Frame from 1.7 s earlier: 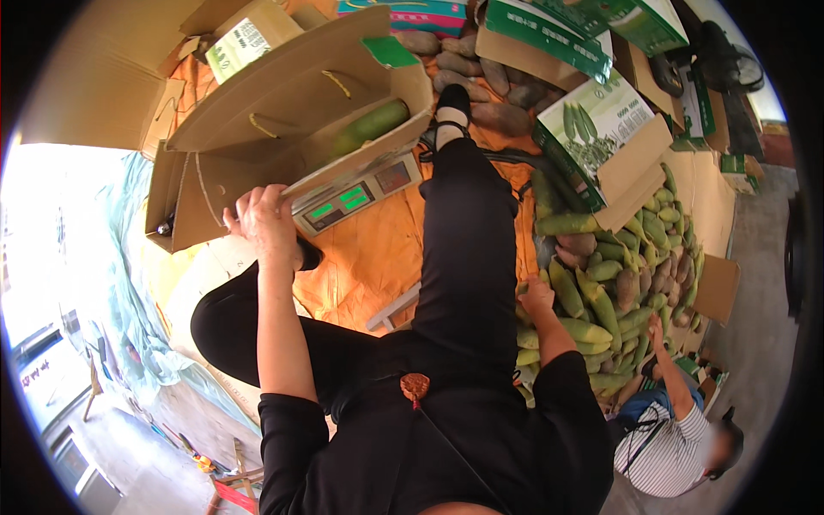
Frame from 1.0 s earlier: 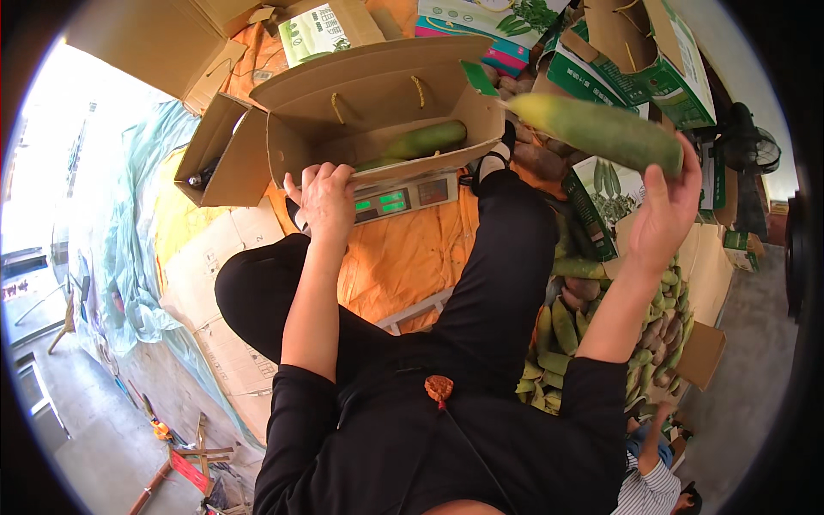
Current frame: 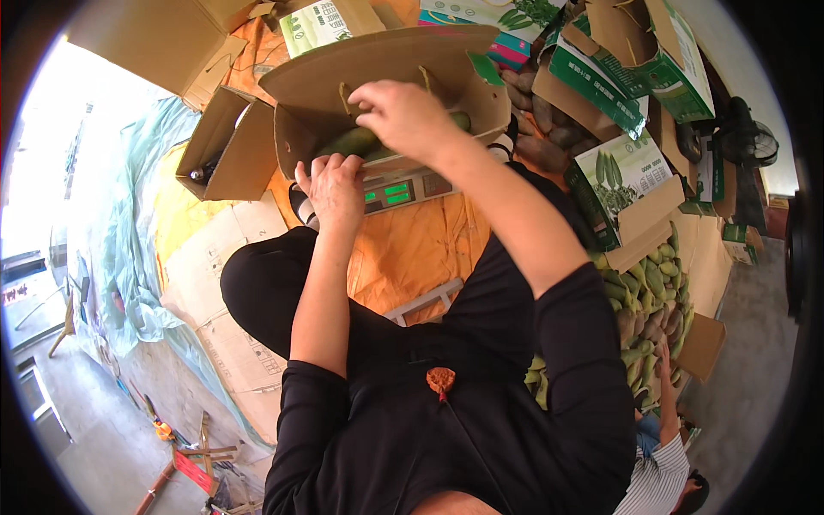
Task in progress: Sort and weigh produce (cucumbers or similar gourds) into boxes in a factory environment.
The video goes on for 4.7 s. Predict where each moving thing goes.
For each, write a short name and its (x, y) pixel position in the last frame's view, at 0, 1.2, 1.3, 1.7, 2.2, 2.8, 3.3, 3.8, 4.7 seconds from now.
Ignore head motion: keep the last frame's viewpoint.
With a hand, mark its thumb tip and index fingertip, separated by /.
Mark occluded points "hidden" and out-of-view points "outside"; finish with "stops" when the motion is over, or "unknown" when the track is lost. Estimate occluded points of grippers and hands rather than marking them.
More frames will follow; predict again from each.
white and green printed carton: (624, 196) (621, 190) (625, 193) (627, 204) (680, 191) hidden outside (315, 6) (340, 17)
right hand: (363, 119)/(359, 101) (613, 230)/(627, 240) (619, 231)/(626, 238) (625, 218)/(622, 219) (643, 257)/(640, 255) outside outside outside (534, 32)/(527, 27)

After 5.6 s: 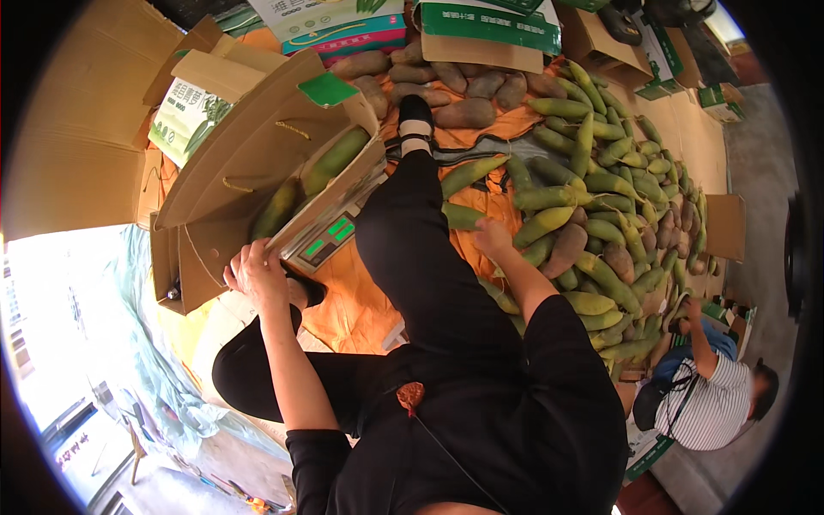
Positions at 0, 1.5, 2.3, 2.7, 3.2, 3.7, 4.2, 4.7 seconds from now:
green radish: (462, 216) (466, 91) (288, 190) (309, 197) stops
green radish: hidden hidden hidden hidden hidden hidden (533, 239) (512, 108)
right hand: (478, 234)/(478, 225) (469, 130)/(480, 88) (306, 170)/(281, 147) (402, 102)/(395, 81) (494, 262)/(492, 247) (509, 265)/(505, 259) (527, 234)/(541, 218) (522, 130)/(533, 82)

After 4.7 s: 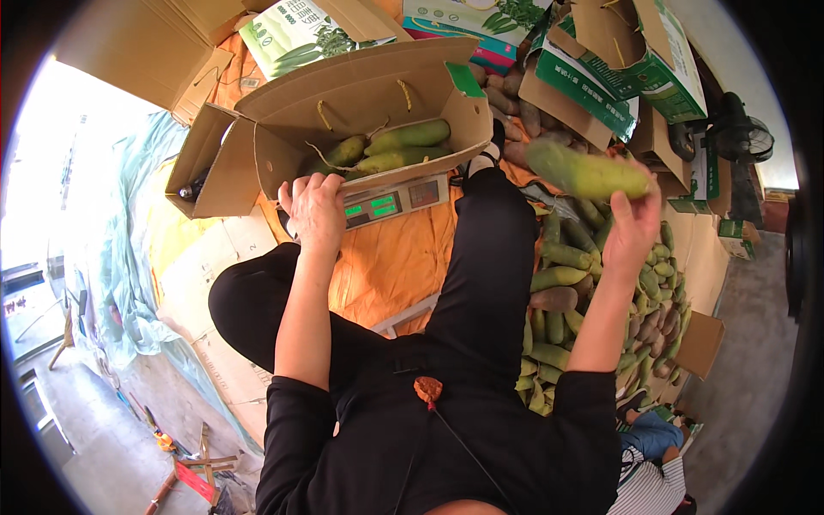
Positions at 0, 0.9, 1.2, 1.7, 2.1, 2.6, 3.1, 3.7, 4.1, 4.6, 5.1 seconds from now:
green radish: (586, 171) (364, 132) stops
green radish: hidden hidden (520, 319) (516, 307) (517, 319) (537, 273) (559, 209) (368, 114) (411, 135) stops
left hand: (339, 191)/(339, 183) (337, 192)/(338, 184) (331, 195)/(331, 184) (328, 194)/(327, 181) (334, 195)/(333, 183) (335, 197)/(332, 184) (333, 197)/(325, 172) unknown
right hand: (616, 191)/(634, 163) (531, 144)/(532, 128) (525, 264)/(528, 263) (513, 320)/(517, 317) (508, 328)/(526, 306) (501, 318)/(518, 309) (551, 235)/(571, 211) (407, 136)/(394, 88) (436, 130)/(436, 99) (489, 130)/(490, 116) (491, 128)/(492, 114)

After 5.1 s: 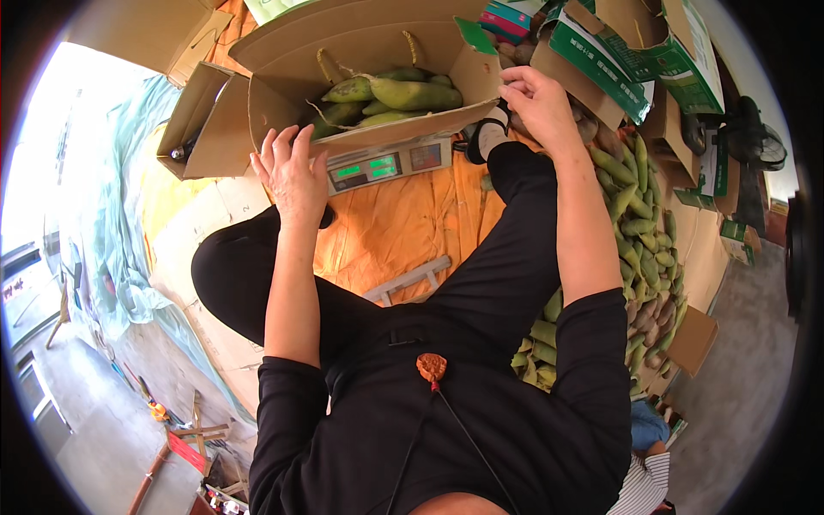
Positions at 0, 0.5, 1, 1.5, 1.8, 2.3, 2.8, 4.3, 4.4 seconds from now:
green radish: (561, 253) (561, 253) (561, 253) (552, 254) (542, 252) (548, 249) (543, 247) (407, 58) (371, 71)
left hand: (321, 154)/(310, 129) (322, 157)/(312, 128) (315, 155)/(307, 128) (308, 159)/(302, 130) (303, 165)/(294, 137) (321, 158)/(309, 136) (317, 152)/(302, 123) (321, 145)/(303, 124) (321, 145)/(303, 124)
right hand: (502, 90)/(503, 77) (533, 76)/(531, 67) (577, 205)/(578, 201) (576, 252)/(586, 250) (564, 241)/(572, 246) (570, 245)/(576, 242) (552, 244)/(555, 234) (513, 49)/(483, 43) (471, 49)/(455, 40)

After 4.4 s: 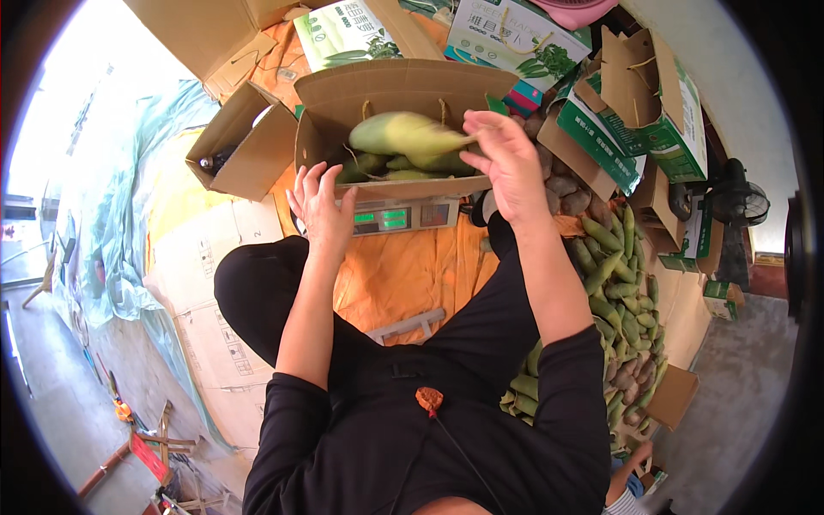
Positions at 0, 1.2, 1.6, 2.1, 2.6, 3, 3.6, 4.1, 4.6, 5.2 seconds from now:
open cardboard gift box with green tab: (402, 129) (400, 133) (377, 135) (226, 213) (208, 387) (214, 422) stops
open printed gift box with yellow handles: (648, 100) (648, 100) (648, 100) (648, 100) (648, 100) (648, 100) (648, 100) (651, 101) (649, 102) (617, 139)
green radish: (406, 134) (361, 157) (361, 157) (361, 157) hidden hidden hidden hidden hidden hidden
left hand: (349, 192)/(337, 170) (311, 152)/(303, 141) (291, 159)/(287, 153) (185, 268)/(186, 263) (198, 401)/(200, 398) (199, 374)/(197, 370) (152, 319)/(139, 312) (370, 202)/(372, 173) (357, 206)/(356, 179) (358, 205)/(358, 179)
right hand: (495, 131)/(483, 121) (499, 120)/(496, 127) (495, 109)/(492, 122) (332, 113)/(340, 126) (234, 314)/(260, 296) (238, 324)/(240, 311) (495, 121)/(495, 112) (622, 135)/(633, 138) (636, 124)/(641, 132) (632, 255)/(643, 252)

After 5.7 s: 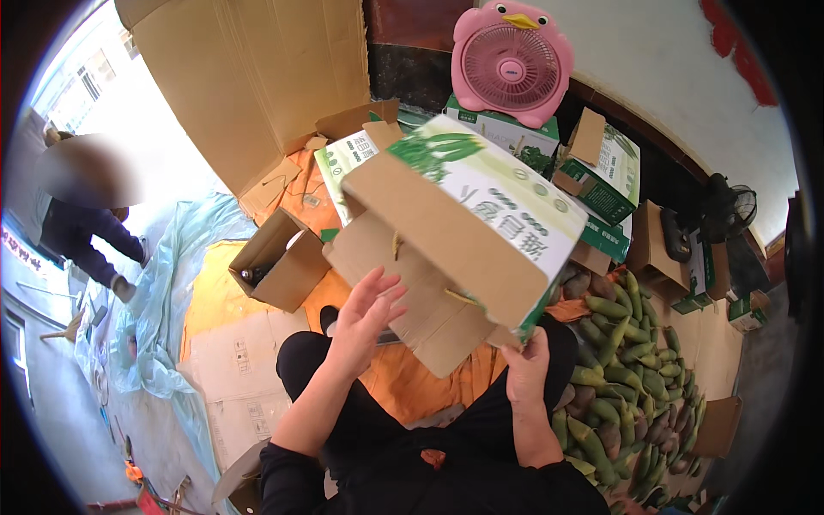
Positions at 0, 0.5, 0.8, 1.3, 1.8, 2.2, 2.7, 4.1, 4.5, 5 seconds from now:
open printed gift box with yellow handles: (457, 238) (389, 257) (357, 212) (405, 267) (402, 255) stops
green radish: hidden hidden hidden (571, 375) (571, 375) (571, 375) (571, 372) (511, 240) (404, 269) (423, 289)
left hand: (384, 296)/(387, 273) (383, 275)/(383, 261) (385, 270)/(385, 255) (397, 310)/(405, 306) (382, 295)/(387, 267) (320, 290)/(325, 259) (317, 291)/(312, 264) (338, 305)/(343, 298) (339, 306)/(343, 300) (336, 309)/(337, 302)
right hand: (506, 347)/(519, 332) (458, 379)/(464, 354) (505, 357)/(503, 344) (576, 343)/(576, 335) (563, 383)/(566, 379) (515, 434)/(514, 434) (546, 367)/(541, 371) (537, 285)/(545, 251) (451, 266)/(444, 258) (431, 262)/(426, 239)

